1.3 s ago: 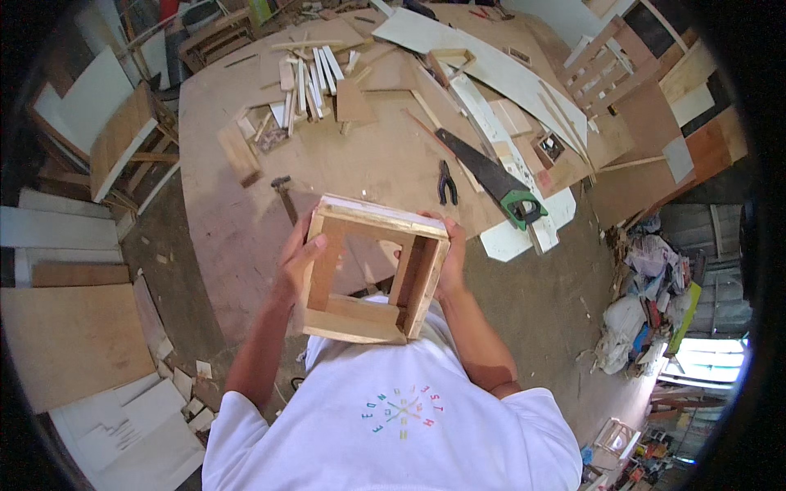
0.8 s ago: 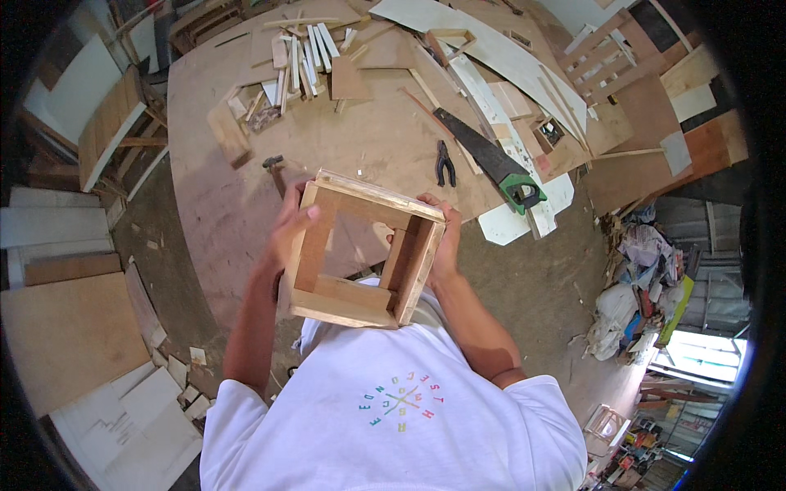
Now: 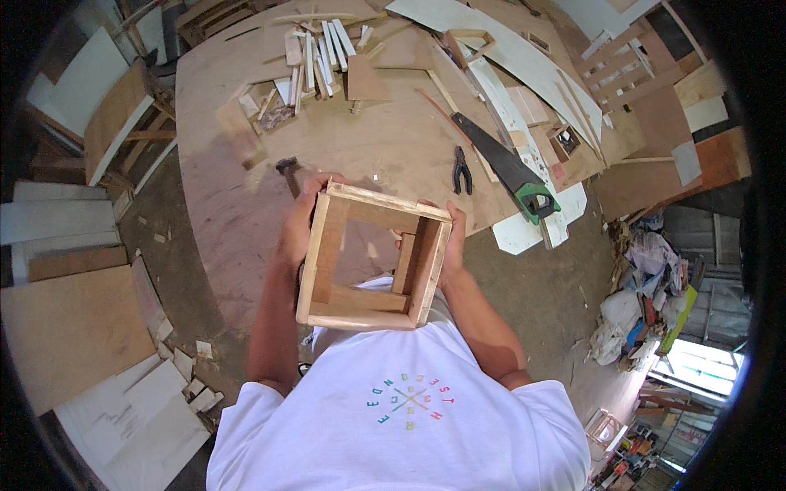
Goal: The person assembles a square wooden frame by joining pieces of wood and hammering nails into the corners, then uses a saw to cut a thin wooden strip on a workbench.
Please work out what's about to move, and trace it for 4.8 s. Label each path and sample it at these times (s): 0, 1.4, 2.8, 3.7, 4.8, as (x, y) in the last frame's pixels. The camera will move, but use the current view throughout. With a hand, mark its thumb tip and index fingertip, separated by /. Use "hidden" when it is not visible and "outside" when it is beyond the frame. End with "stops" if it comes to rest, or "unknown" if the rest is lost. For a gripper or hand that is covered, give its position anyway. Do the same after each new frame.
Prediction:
L-shaped wooden frame half with white side: (335, 201) (324, 200) (314, 205) (287, 221) (360, 120)
L-shaped plain wooden frame half: (411, 315) (412, 307) (410, 304) (417, 267) (413, 269)
left hand: (308, 181)/(343, 181) (323, 195)/(333, 183) (307, 191)/(322, 190) (265, 213)/(282, 205) (300, 220)/(302, 196)
right hand: (454, 202)/(417, 204) (422, 204)/(413, 197) (423, 214)/(406, 186) (390, 205)/(378, 175) (490, 147)/(461, 154)

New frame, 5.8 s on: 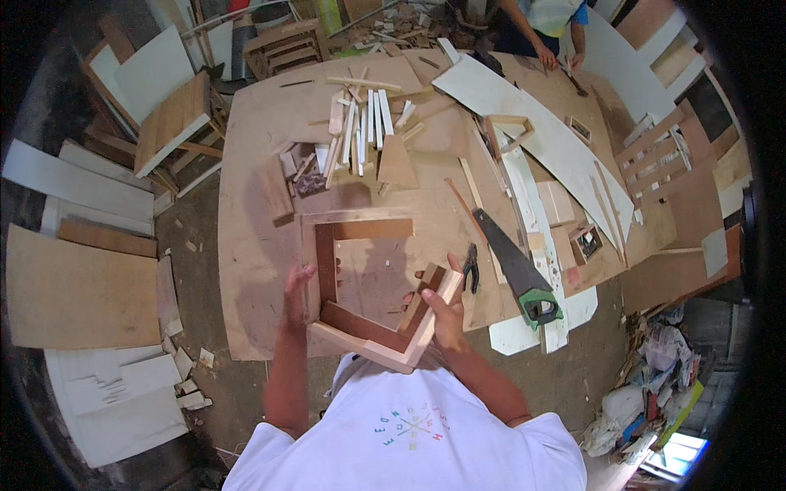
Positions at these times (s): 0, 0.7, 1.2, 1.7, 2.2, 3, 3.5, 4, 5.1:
L-shaped wooden frame half with white side: (322, 228) (334, 236) (370, 264) (390, 270) (396, 276) (373, 235) (388, 202) (387, 218) (401, 224)
L-shaped plain wooden frame half: (404, 354) (431, 299) (429, 300) (429, 300) (429, 300) (429, 300) (429, 300) (422, 299) (410, 304)
left hand: (311, 268)/(323, 250) (328, 276)/(342, 261) (371, 310)/(355, 272) (387, 317)/(371, 276) (381, 292)/(378, 268) (364, 244)/(361, 229) (371, 293)/(351, 299) (384, 285)/(370, 279) (351, 264)/(361, 258)
right hand: (429, 288)/(449, 254) (434, 250)/(447, 239) (467, 226)/(428, 237) (481, 243)/(447, 250) (490, 249)/(454, 253) (428, 241)/(423, 227) (425, 221)/(429, 210) (428, 245)/(424, 228) (457, 253)/(452, 244)

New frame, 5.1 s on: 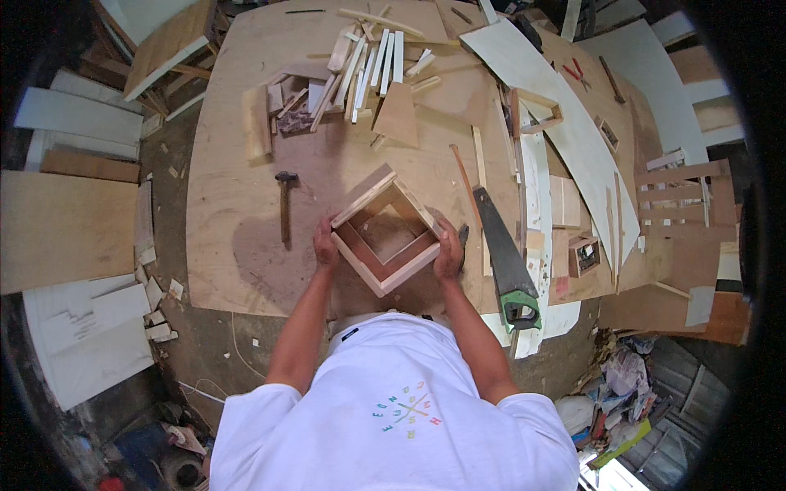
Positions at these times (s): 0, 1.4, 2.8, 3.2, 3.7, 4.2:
L-shaped wooden frame half with white side: (388, 185) (380, 186) (317, 217) (358, 206) (376, 202) (376, 200)
L-shaped plain wooden frame half: (381, 281) (401, 316) (341, 414) (356, 395) (344, 381) (346, 376)
left hand: (325, 220)/(338, 215) (263, 262)/(307, 236) (206, 294)/(246, 270) (212, 299)/(265, 260) (226, 271)/(283, 252) (232, 264)/(278, 252)
right hand: (445, 232)/(442, 219) (502, 243)/(462, 233) (478, 302)/(433, 287) (483, 275)/(458, 273) (489, 294)/(468, 287) (494, 284)/(474, 287)

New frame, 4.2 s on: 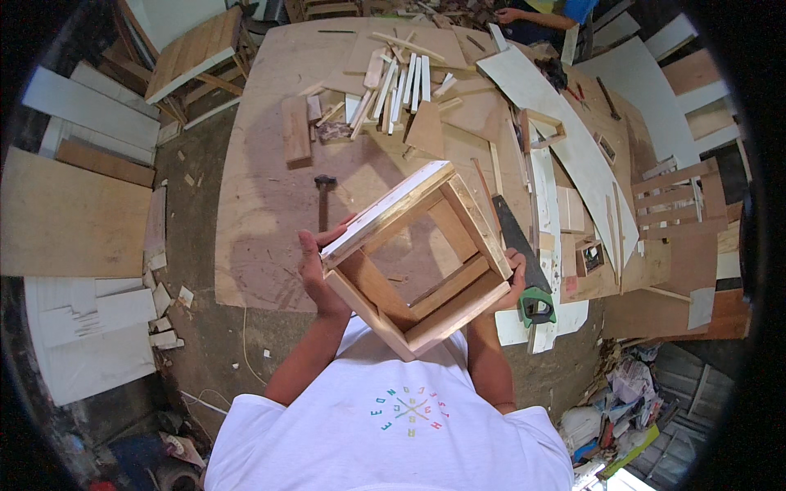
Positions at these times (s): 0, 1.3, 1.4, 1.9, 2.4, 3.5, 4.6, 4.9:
L-shaped wooden frame half with white side: (432, 187) (411, 169) (414, 171) (400, 176) (395, 161) (391, 179) stops
L-shaped plain wooden frame half: (408, 340) (420, 331) (417, 329) (403, 308) (401, 281) (394, 267) (401, 264) (401, 264)
left hand: (298, 236)/(343, 229) (270, 247)/(314, 234) (278, 242)/(324, 235) (288, 235)/(328, 229) (286, 224)/(324, 214) (327, 216)/(336, 210) (514, 341)/(514, 336) (546, 342)/(543, 338)
right hand: (524, 264)/(507, 268) (535, 238)/(506, 248) (532, 240)/(505, 249) (512, 230)/(480, 238) (505, 211)/(475, 219) (461, 226)/(453, 221) (517, 348)/(516, 342) (544, 343)/(541, 340)

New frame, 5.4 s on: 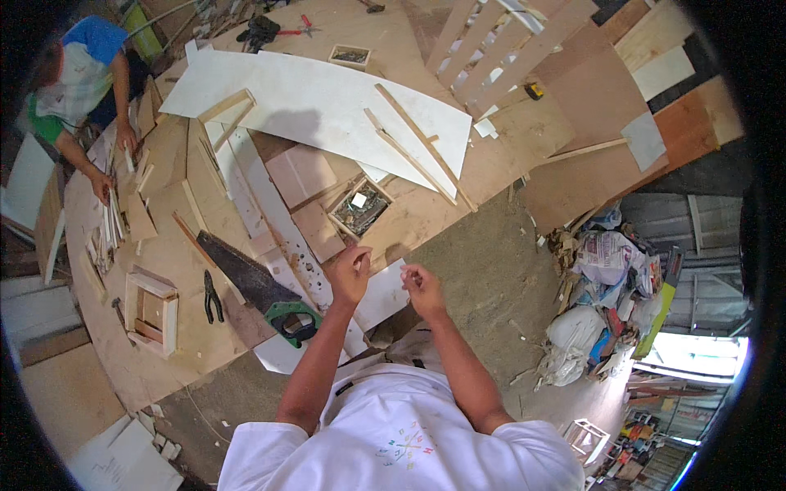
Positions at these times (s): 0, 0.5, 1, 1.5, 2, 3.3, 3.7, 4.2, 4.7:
wooden-handled hammer: (119, 312) (119, 312) (119, 312) (119, 312) (119, 312) (119, 312) (121, 308) (117, 334) (179, 317)
small metal nail: hidden hidden hidden (364, 216) (326, 314) (164, 387) (142, 380) (134, 368) hidden
left hand: (365, 256)/(366, 249) (366, 228)/(361, 221) (363, 225)/(358, 220) (364, 221)/(362, 219) (321, 322)/(318, 320) (165, 386)/(164, 383) (141, 384)/(141, 381) (136, 368)/(134, 365) (168, 315)/(164, 307)
right hand: (402, 275)/(402, 271) (370, 206)/(371, 199) (374, 205)/(374, 201) (369, 216)/(368, 221) (334, 303)/(338, 304) (168, 363)/(166, 353) (134, 327)/(129, 312) (131, 339)/(134, 329) (193, 329)/(196, 323)

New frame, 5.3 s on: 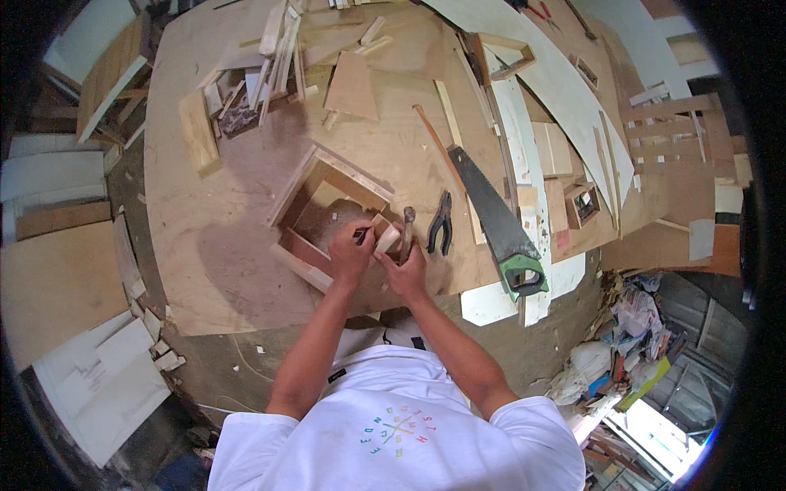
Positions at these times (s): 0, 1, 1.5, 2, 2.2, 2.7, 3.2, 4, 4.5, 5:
L-shaped plain wooden frame half: (325, 279) (326, 293) (331, 292) (329, 292) (329, 291) (342, 296) (341, 297) (339, 289) (344, 296) (344, 296)
wooden-handled hammer: (407, 233) (423, 245) (405, 250) (402, 250) (400, 249) (405, 244) (403, 247) (421, 251) (550, 271) (591, 206)
left hand: (370, 231)/(368, 224) (381, 253)/(382, 248) (387, 252)/(374, 240) (384, 253)/(373, 240) (385, 252)/(372, 240) (374, 279)/(364, 257) (373, 296)/(369, 272) (379, 291)/(369, 272) (504, 276)/(505, 262) (563, 210)/(567, 202)
right hand: (377, 252)/(398, 230) (428, 260)/(426, 253) (422, 256)/(410, 239) (421, 257)/(407, 238) (421, 256)/(407, 238) (426, 258)/(412, 234) (428, 258)/(411, 238) (430, 267)/(428, 254) (525, 272)/(529, 278) (573, 212)/(579, 213)

